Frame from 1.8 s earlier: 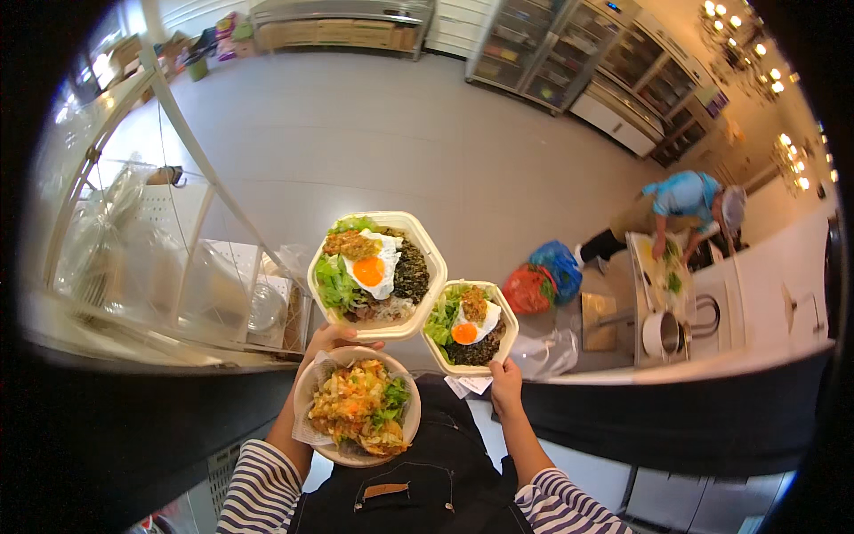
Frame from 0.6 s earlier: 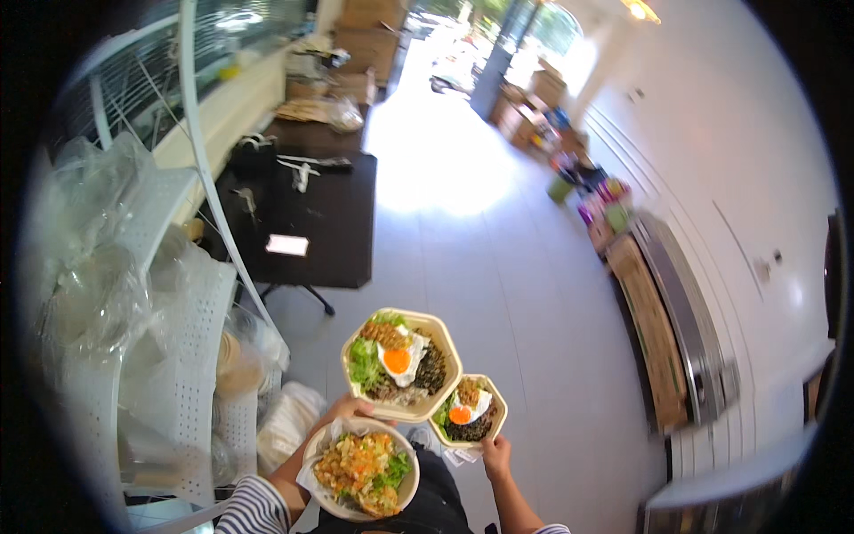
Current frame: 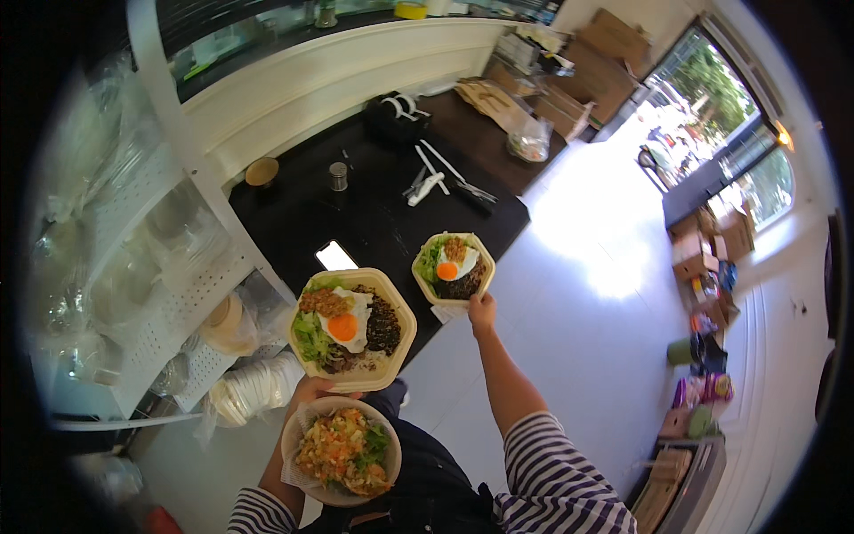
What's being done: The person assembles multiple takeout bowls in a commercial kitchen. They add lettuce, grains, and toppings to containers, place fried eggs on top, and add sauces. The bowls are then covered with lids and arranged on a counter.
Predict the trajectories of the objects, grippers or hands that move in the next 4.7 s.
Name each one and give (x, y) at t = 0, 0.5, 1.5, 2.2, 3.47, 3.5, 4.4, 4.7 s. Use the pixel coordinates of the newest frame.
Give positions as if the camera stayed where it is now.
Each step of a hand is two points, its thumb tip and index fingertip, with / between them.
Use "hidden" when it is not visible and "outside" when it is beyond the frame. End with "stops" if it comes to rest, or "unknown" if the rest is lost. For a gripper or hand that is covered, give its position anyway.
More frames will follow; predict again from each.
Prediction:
hexagonal bowl with fried egg, lettuce and rice: (352, 330) (337, 295) (337, 382) (366, 313) hidden hidden hidden hidden
hexagonal bowl with fried egg, lettuce and seaweed: (454, 268) (434, 217) (436, 151) (436, 151) hidden hidden hidden hidden
round bowl of salad with paper liner: (342, 451) (402, 426) (446, 273) (335, 183) hidden hidden hidden hidden
white paper order receipt: (448, 312) (481, 251) (490, 177) (490, 177) hidden hidden hidden hidden
left hand: (332, 382)/(348, 373) (347, 353)/(355, 342) (397, 408)/(370, 398) (397, 347)/(392, 345) outside (233, 528)/(240, 525) (73, 401)/(76, 399) (64, 308)/(68, 306)
right hand: (474, 295)/(470, 295) (477, 225)/(479, 221) (492, 247)/(460, 235) (370, 198)/(369, 195) (177, 474)/(175, 473) (164, 457)/(163, 457) (106, 327)/(112, 335) (90, 308)/(97, 312)

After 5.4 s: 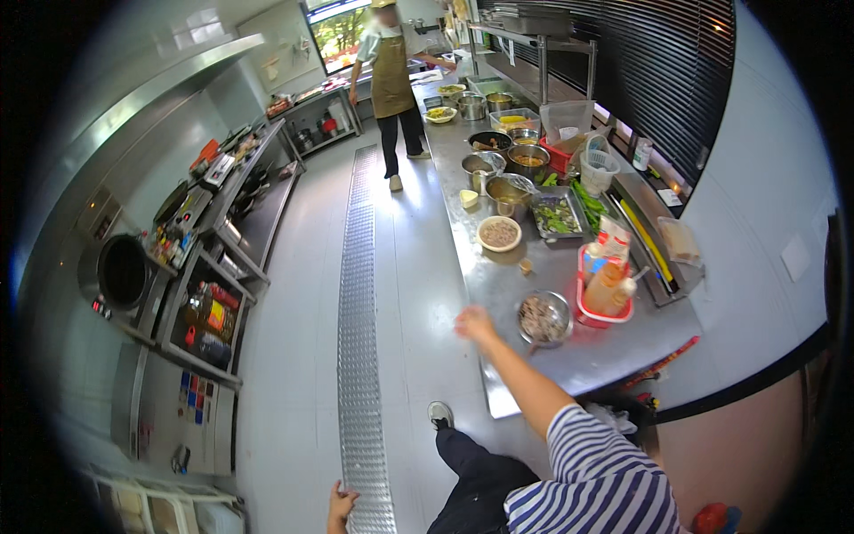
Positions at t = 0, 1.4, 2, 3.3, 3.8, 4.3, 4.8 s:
round bowl of mixed-grain rice: (499, 234) (384, 286) (313, 176) (362, 147) (383, 160) (411, 204) (446, 391)
left hand: (353, 492)/(346, 484) (376, 267)/(394, 271) (298, 197)/(314, 194) (345, 165)/(361, 163) (382, 159)/(396, 161) (427, 190)/(431, 201) (482, 351)/(490, 384)
right hand: (461, 315)/(461, 311) (393, 297)/(395, 304) (451, 160)/(456, 157) (438, 133)/(443, 132) (423, 172)/(425, 167) (365, 298)/(375, 300) (334, 418)/(339, 422)

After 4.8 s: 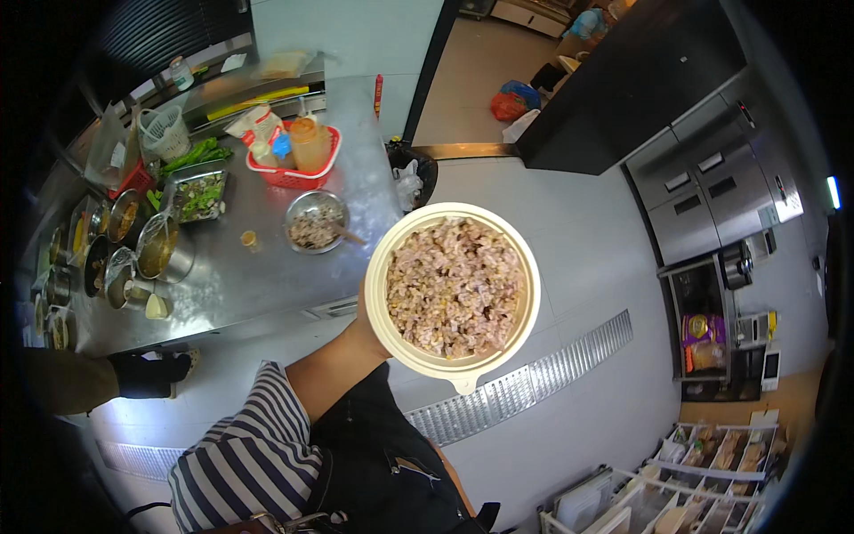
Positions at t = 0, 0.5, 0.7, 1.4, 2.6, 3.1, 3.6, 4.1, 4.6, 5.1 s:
round bowl of mixed-grain rice: (452, 291) (548, 164) (545, 115) (456, 91) (593, 121) (513, 159) (517, 179) stops
left hand: (397, 255)/(437, 246) (516, 151)/(534, 156) (504, 120)/(519, 128) (424, 113)/(444, 108) (529, 150)/(520, 128) (565, 230)/(554, 229) (652, 257)/(651, 261) (624, 333)/(629, 342) (620, 347)/(622, 354) (623, 330)/(624, 334)
right hand: (425, 445)/(425, 440) (517, 351)/(511, 354) (536, 284)/(534, 289) (506, 244)/(506, 237) (537, 98)/(522, 105) (470, 143)/(461, 150) (585, 164)/(575, 166) (588, 169)/(586, 173) (612, 204)/(610, 208) (615, 331)/(609, 335)

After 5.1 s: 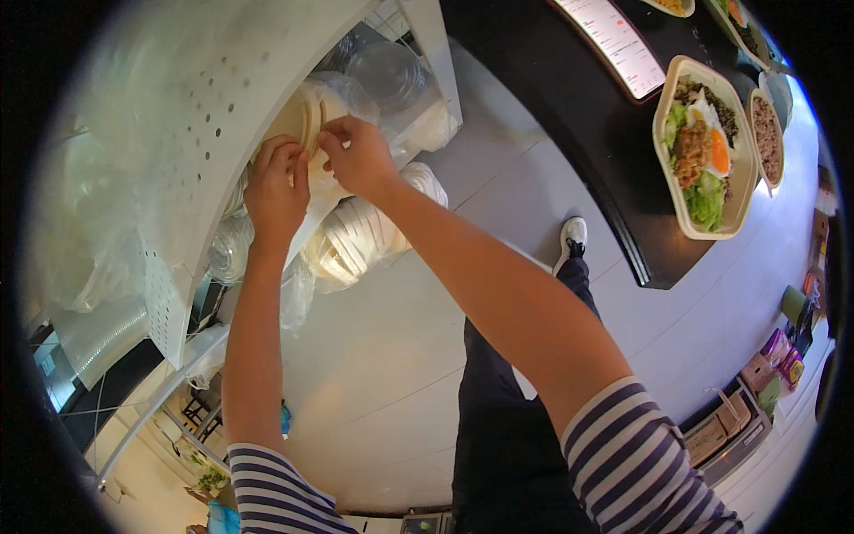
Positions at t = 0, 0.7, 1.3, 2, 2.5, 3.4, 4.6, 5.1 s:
round beige lid: (304, 127) (342, 234) (818, 235) (759, 136) (765, 156) (763, 148) (750, 134) (751, 118)
white paper order receipt: (780, 94) (780, 94) (780, 94) (780, 94) (780, 94) (780, 94) (780, 94) (791, 139)
left hand: (305, 157)/(297, 151) (330, 298)/(321, 288) (806, 216)/(788, 171) (743, 99)/(732, 88) (740, 126)/(732, 126) (744, 164)/(728, 159) (745, 193)/(734, 193) (778, 161)/(767, 155)
right hand: (324, 135)/(329, 133) (368, 137)/(337, 180) (812, 261)/(807, 247) (755, 161)/(749, 197) (755, 175)/(752, 182) (758, 143)/(751, 145) (765, 153)/(760, 161) (788, 154)/(785, 165)

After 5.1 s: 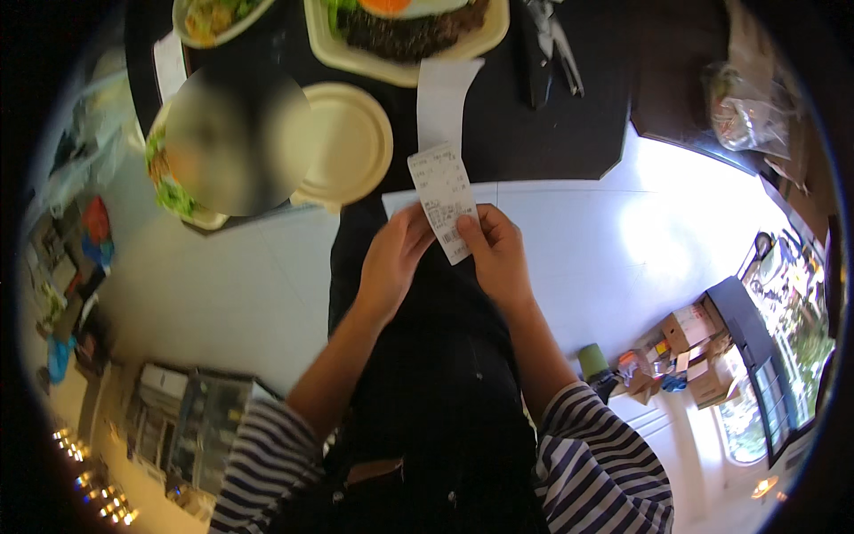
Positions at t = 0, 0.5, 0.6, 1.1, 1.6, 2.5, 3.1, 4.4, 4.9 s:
hexagonal bowl with fried egg, lettuce and rice: (198, 160) (198, 160) (198, 160) (198, 160) (198, 160) (198, 160) (198, 160) (198, 160) (229, 151)
hexagonal bowl with fried egg, lettuce and seaweed: (407, 20) (407, 20) (407, 20) (407, 20) outside outside stops
round beige lid: (331, 143) (331, 143) (331, 143) (331, 143) (331, 143) (331, 143) (329, 143) (415, 42) (415, 42)
white paper order receipt: (444, 203) (468, 198) (465, 199) (429, 227) (476, 154) (551, 107) (608, 116) stops
white paper order receipt: (444, 104) (444, 104) (444, 104) (444, 104) (444, 104) (444, 104) (444, 104) (333, 127) (267, 145)
left hand: (395, 211)/(429, 198) (437, 156)/(479, 134) (432, 154)/(474, 132) (410, 192)/(439, 184) (468, 166)/(463, 132) (560, 78)/(555, 89) (325, 201)/(320, 204) (252, 210)/(263, 199) (238, 216)/(250, 214)
right hand: (463, 220)/(454, 227) (490, 246)/(482, 253) (487, 247)/(481, 253) (478, 252)/(468, 254) (491, 38)/(477, 43) (599, 97)/(598, 87) (489, 132)/(503, 120) (353, 111)/(357, 125) (314, 167)/(322, 154)

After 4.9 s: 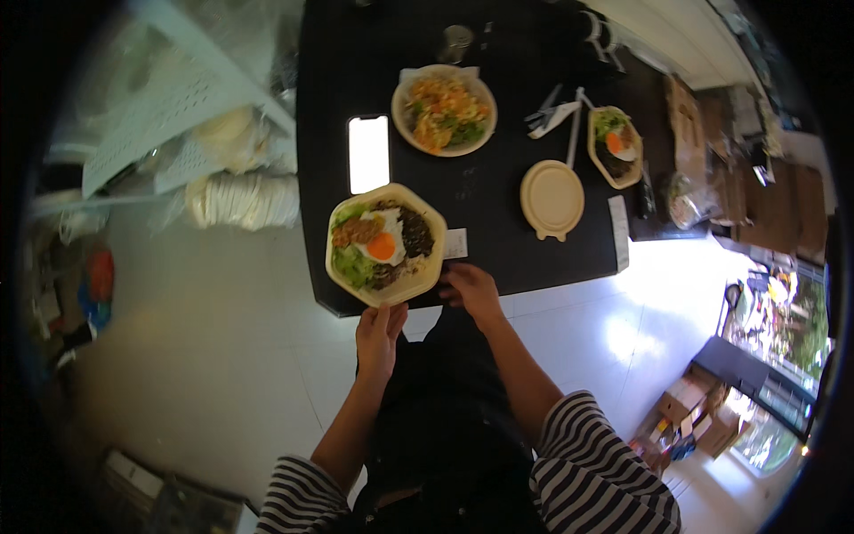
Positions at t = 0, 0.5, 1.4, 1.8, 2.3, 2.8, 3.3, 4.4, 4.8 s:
clear plastic lids: hidden hidden hidden hidden hidden hidden hidden (656, 518) (524, 487)
left hand: (380, 305)/(387, 306) (353, 216)/(366, 218) unknown
right hand: (452, 274)/(450, 267) (524, 236)/(518, 231) unknown

